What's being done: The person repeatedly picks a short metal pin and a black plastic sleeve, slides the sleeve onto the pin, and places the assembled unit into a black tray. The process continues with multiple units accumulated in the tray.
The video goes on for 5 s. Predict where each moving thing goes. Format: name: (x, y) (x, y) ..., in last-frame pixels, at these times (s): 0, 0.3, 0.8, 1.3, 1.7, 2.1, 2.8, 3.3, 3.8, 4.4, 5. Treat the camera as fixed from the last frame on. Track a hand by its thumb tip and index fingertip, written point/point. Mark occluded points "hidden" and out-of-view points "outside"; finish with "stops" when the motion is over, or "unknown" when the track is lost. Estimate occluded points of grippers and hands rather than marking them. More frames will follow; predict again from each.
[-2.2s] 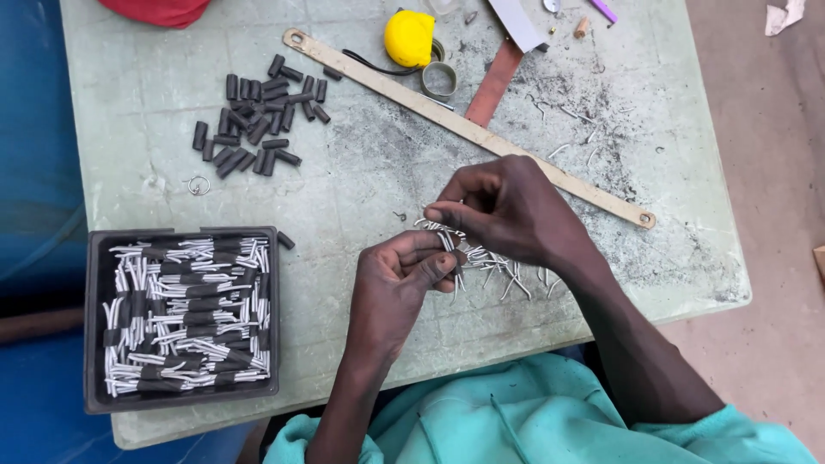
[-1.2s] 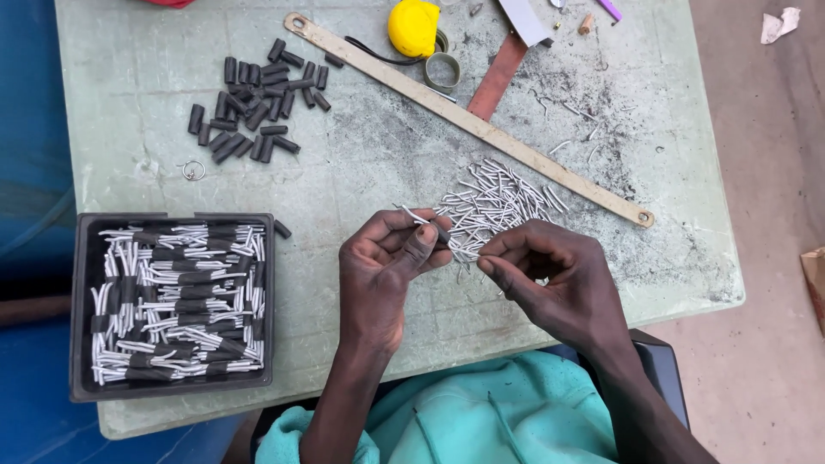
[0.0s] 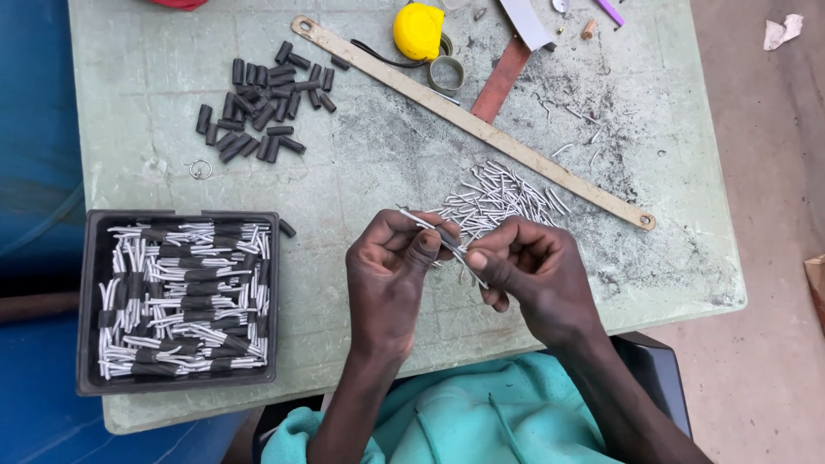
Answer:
black plastic sleeve with metal pins: (446, 240) (455, 248) (446, 231) (455, 240) (450, 241) (459, 254) (459, 261) (446, 255) (457, 241) (453, 243) (425, 281)
left hand: (434, 228)/(436, 223) (451, 232)/(452, 224) (430, 227)/(431, 220) (447, 229)/(450, 221) (444, 228)/(447, 226) (466, 240)/(468, 239) (462, 243)/(475, 240) (445, 237)/(472, 242) (447, 244)/(474, 275) (444, 244)/(464, 272) (429, 290)/(434, 258)
right hand: (467, 261)/(470, 257) (465, 266)/(466, 268) (477, 255)/(480, 250) (471, 245)/(469, 245) (473, 265)/(475, 234) (473, 265)/(490, 255) (465, 284)/(488, 264) (482, 283)/(489, 205) (461, 226)/(458, 228) (465, 247)/(452, 228) (444, 281)/(418, 277)

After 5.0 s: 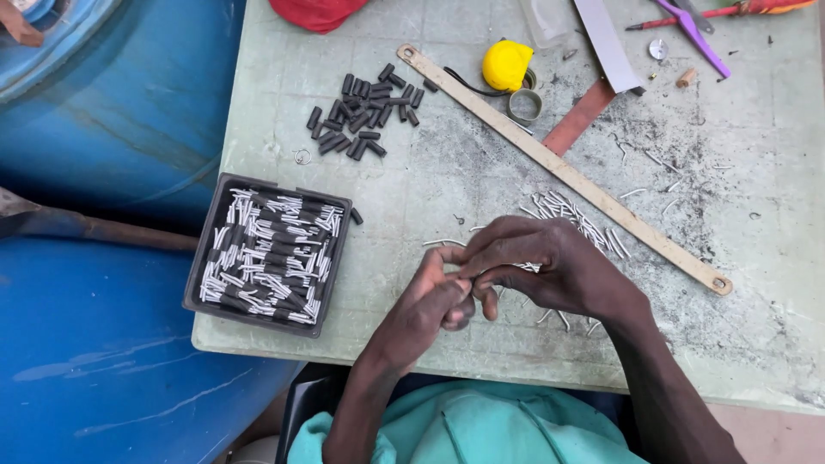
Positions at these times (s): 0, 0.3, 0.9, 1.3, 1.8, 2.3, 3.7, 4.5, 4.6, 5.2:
black plastic sleeve with metal pins: (467, 282) (448, 293) (384, 260) stops
black plastic sleeve: (376, 148) (376, 148) (376, 148) (376, 148) (376, 148) hidden (467, 262) (474, 258) (482, 258) (497, 265)
left hand: (466, 287)/(478, 263) (434, 298)/(439, 296) (371, 317)/(373, 298) (394, 287)/(397, 273) (376, 193)/(379, 167) (380, 156)/(383, 149) (466, 260)/(462, 247) (472, 260)/(470, 247) (481, 258)/(479, 247) (496, 264)/(492, 254)
right hand: (480, 279)/(457, 270) (456, 290)/(442, 288) (380, 245)/(368, 250) (457, 256)/(460, 245) (456, 257)/(468, 250) (501, 229)/(492, 221) (557, 242)/(558, 228) (548, 277)/(550, 276) (528, 284)/(530, 286) (520, 281)/(527, 281)

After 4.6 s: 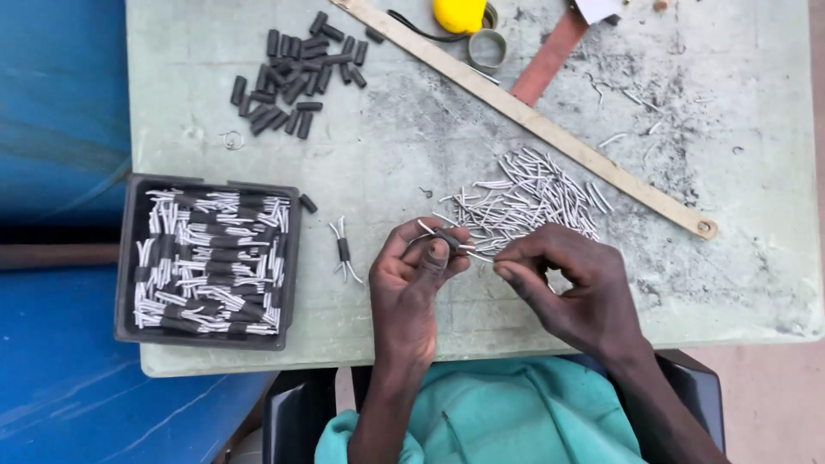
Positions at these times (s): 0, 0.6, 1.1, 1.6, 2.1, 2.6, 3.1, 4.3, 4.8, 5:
black plastic sleeve: (446, 238) (463, 245) (446, 244) (461, 240) (492, 245) (468, 245) (469, 245) (494, 248) (497, 255) (497, 248)
left hand: (444, 241)/(442, 226) (461, 246)/(456, 233) (445, 245)/(438, 233) (461, 242)/(456, 230) (491, 244)/(487, 234) (469, 246)/(464, 238) (469, 245)/(465, 237) (494, 245)/(495, 237) (501, 250)/(502, 246) (504, 250)/(500, 239)
right hand: (498, 264)/(501, 266) (489, 262)/(497, 261) (577, 222)/(581, 214) (589, 224)/(586, 228) (514, 269)/(520, 273) (585, 202)/(591, 195) (544, 244)/(547, 240) (506, 266)/(515, 258) (510, 262)/(523, 260) (503, 265)/(516, 260)

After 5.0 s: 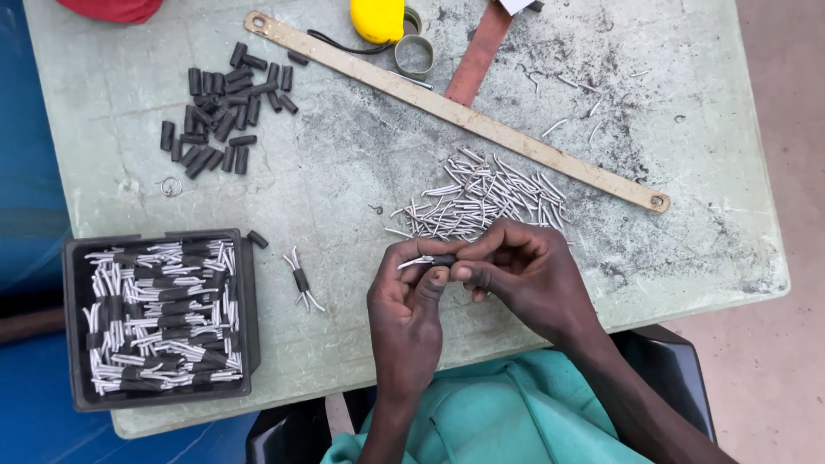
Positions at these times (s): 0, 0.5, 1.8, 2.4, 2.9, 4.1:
black plastic sleeve: (442, 260) (440, 271) (403, 279) (397, 270) (407, 267) (430, 283)
left hand: (445, 264)/(444, 250) (427, 272)/(438, 260) (393, 273)/(400, 255) (383, 267)/(394, 249) (389, 264)/(405, 254) (415, 276)/(433, 260)
right hand: (454, 274)/(467, 267) (457, 277)/(454, 267) (465, 175)/(468, 177) (444, 201)/(456, 200) (443, 275)/(444, 271) (426, 306)/(447, 295)

